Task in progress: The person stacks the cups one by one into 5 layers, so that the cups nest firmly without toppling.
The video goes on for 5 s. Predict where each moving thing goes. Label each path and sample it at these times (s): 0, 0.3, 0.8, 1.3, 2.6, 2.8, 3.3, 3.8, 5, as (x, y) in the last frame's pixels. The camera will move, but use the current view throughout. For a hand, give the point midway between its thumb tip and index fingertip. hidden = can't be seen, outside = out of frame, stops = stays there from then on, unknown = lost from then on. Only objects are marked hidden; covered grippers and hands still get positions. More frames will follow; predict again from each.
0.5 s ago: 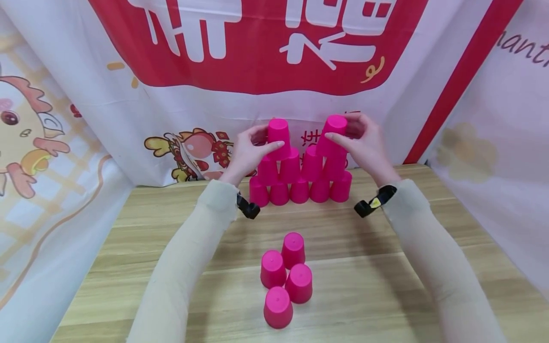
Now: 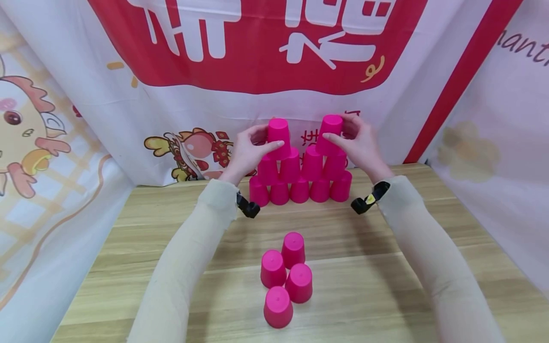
pink plastic cup: (293, 248) (293, 248) (293, 248) (293, 248) (299, 222) (304, 194) (309, 117) (301, 129) (302, 136)
right hand: (328, 124) (331, 119) (305, 159) (290, 214) (294, 212) (300, 186) (310, 106) (295, 113) (304, 124)

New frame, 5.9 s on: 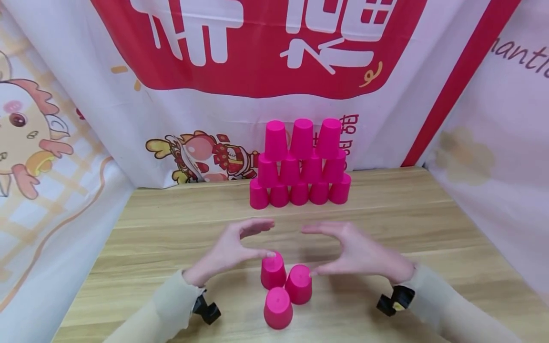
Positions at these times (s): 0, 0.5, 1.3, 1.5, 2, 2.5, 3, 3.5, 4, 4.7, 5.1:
pink plastic cup: (273, 270) (273, 268) (271, 244) (268, 212) (276, 124) (290, 100) stops
pink plastic cup: (298, 284) (299, 284) (298, 283) (299, 284) (299, 284) (298, 283) (304, 256) (341, 110) (320, 99) (319, 103) (319, 104)
left hand: (270, 235) (274, 262) (268, 242) (267, 211) (271, 128) (283, 104) (284, 108) (283, 110) (282, 115) (282, 115) unknown
right hand: (301, 250) (293, 281) (291, 285) (292, 285) (292, 285) (293, 285) (299, 254) (332, 120) (315, 105) (327, 98) (308, 151)

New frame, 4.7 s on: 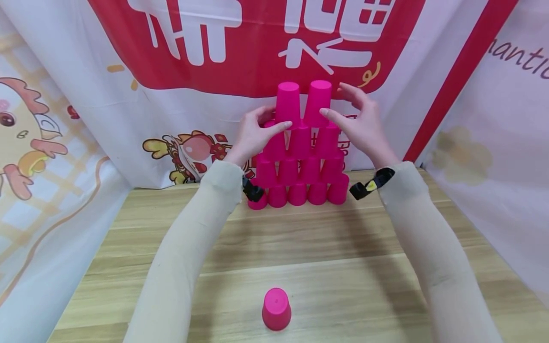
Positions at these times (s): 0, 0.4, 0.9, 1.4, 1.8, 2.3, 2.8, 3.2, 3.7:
pink plastic cup: (276, 309) (276, 309) (276, 309) (276, 309) (275, 307) (291, 229) (330, 107) (327, 58) (307, 59)
right hand: (326, 98) (307, 152) (276, 276) (269, 297) (269, 306) (284, 229) (321, 110) (325, 58) (305, 58)

